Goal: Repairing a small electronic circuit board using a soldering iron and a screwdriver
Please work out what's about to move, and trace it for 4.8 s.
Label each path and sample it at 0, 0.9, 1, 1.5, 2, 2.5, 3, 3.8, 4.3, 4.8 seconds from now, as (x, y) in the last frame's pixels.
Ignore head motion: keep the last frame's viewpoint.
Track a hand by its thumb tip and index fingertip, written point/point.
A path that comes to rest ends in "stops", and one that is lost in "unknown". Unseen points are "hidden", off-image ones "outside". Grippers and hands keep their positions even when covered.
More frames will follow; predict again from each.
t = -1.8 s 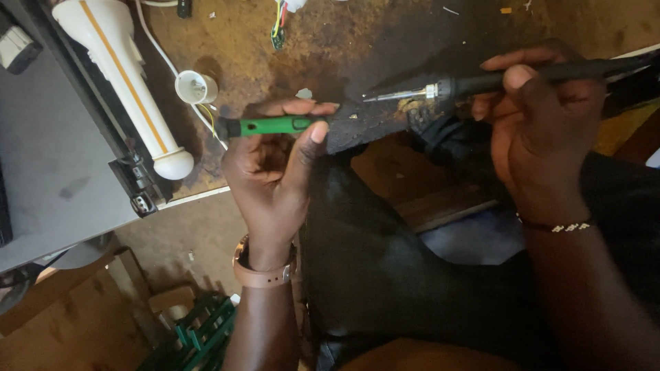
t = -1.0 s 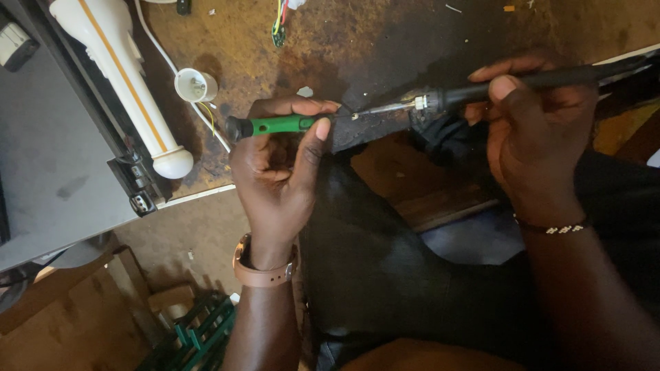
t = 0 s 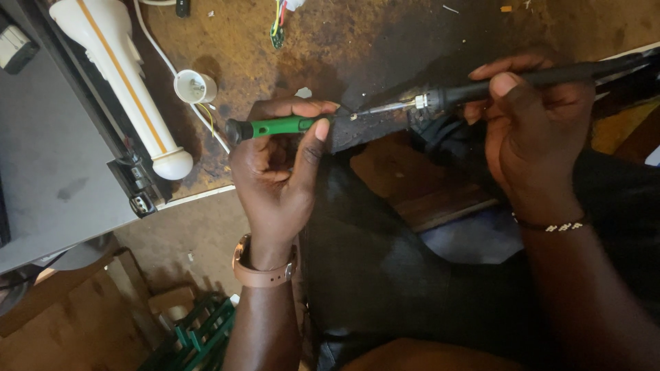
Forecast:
right hand: (494, 77)/(491, 79) (494, 77)/(492, 79) (496, 77)/(492, 78) (498, 75)/(489, 77) (498, 77)/(491, 77) (498, 78)/(491, 77) (497, 77)/(492, 78) (488, 77)/(480, 80) (484, 83)/(482, 81) (484, 97)/(479, 85)

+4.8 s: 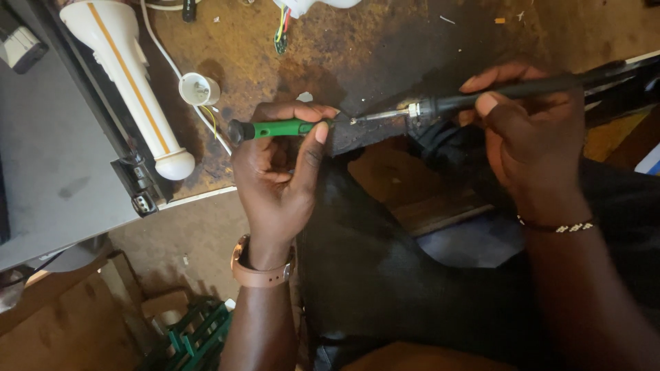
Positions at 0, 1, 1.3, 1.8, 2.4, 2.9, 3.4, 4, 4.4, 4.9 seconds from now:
black soldering iron: (472, 101) (473, 92) (472, 92) (468, 92) (465, 96) (471, 94) (471, 95) (470, 93) (468, 91) (468, 86)
left hand: (320, 124)/(318, 117) (322, 127)/(320, 121) (322, 128)/(319, 122) (320, 128)/(319, 123) (319, 130)/(321, 123) (320, 131)/(320, 123) (319, 130)/(320, 123) (311, 127)/(312, 116) (310, 134)/(317, 125) (306, 135)/(310, 126)
right hand: (479, 103)/(474, 91) (482, 76)/(468, 81) (478, 78)/(464, 82) (474, 76)/(466, 83) (472, 90)/(475, 83) (481, 81)/(483, 82) (481, 85)/(483, 82) (482, 80)/(485, 78) (491, 80)/(495, 78) (493, 77)/(499, 76)

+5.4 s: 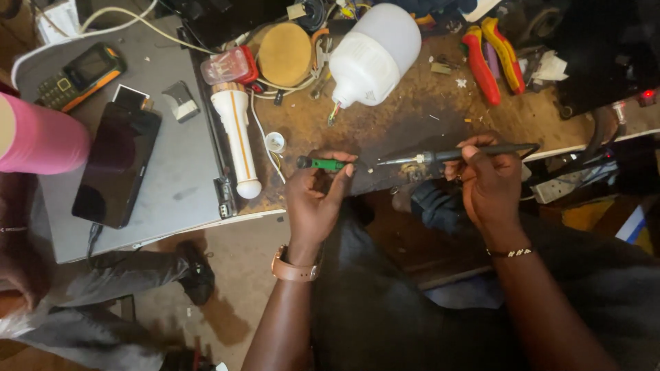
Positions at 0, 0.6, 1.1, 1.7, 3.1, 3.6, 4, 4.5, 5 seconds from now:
green screwdriver: (327, 164) (329, 161) (329, 148) (329, 142) (326, 171) (323, 171) (318, 165) (433, 172) (597, 142)
black soldering iron: (454, 155) (450, 156) (451, 161) (449, 166) hidden hidden (475, 155) outside outside
left hand: (349, 165)/(351, 162) (350, 166)/(351, 163) (350, 162)/(351, 158) (351, 162)/(349, 157) (356, 176)/(351, 164) (351, 173)/(349, 165) (349, 171)/(349, 162) (420, 172)/(411, 166) (559, 343)/(569, 346)
right hand: (466, 148)/(467, 149) (461, 151)/(453, 151) (461, 155)/(459, 157) (456, 155)/(454, 160) unknown

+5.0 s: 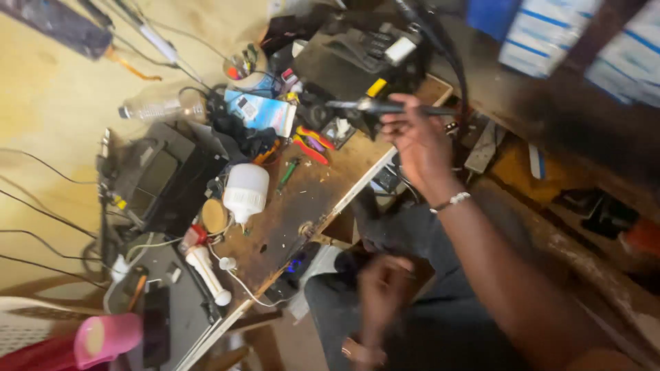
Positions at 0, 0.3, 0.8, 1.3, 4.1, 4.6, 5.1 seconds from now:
black soldering iron: (390, 107) (369, 144) (357, 150) (345, 141) (273, 153) (292, 144) (307, 138)
left hand: (397, 269)/(404, 267) (425, 260)/(427, 252) (388, 260)/(385, 251) (389, 256)/(388, 245) (390, 248)/(390, 235) (333, 287)/(336, 282) (239, 315)/(262, 315)
right hand: (412, 115)/(395, 106) (383, 131)/(371, 134) (362, 144)/(350, 150) (358, 135)/(341, 137) (273, 141)/(276, 145) unknown

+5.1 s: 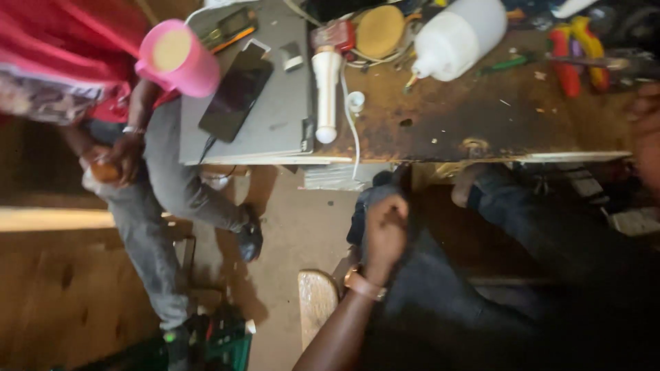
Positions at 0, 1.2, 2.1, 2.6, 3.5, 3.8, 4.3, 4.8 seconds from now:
green screwdriver: (506, 64) (532, 66) (384, 115) (431, 116) (417, 118) (381, 112) (392, 113) (397, 116)
black soldering iron: (641, 66) outside (533, 121) (540, 119) (539, 121) (537, 121) (514, 136) (508, 139)
left hand: (392, 208)/(401, 221) (524, 82)/(539, 47) (404, 117)/(391, 113) (436, 124)/(421, 134) (426, 123)/(433, 122) (403, 111)/(411, 107) (415, 117)/(410, 115) (418, 120)/(415, 119)
right hand: outside/(647, 96) outside (543, 120)/(540, 119) (554, 114)/(545, 115) (552, 120)/(546, 118) (551, 120)/(543, 118) (525, 130)/(522, 131) (517, 135)/(513, 133)

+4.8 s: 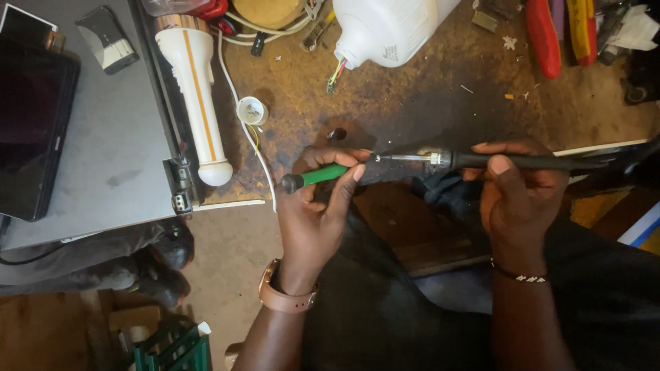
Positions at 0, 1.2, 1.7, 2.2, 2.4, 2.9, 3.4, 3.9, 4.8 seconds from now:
green screwdriver: (323, 174) (319, 187) (315, 180) (283, 172) (352, 128) (413, 127) (413, 127) (413, 127) (377, 84)
black soldering iron: (478, 161) hidden hidden hidden outside outside outside outside outside
left hand: (357, 167)/(352, 165) (356, 178)/(352, 170) (354, 171)/(350, 166) (327, 151)/(325, 141) (372, 121)/(378, 116) (622, 280)/(600, 215) outside/(646, 214) outside/(647, 222) (341, 108)/(358, 68)

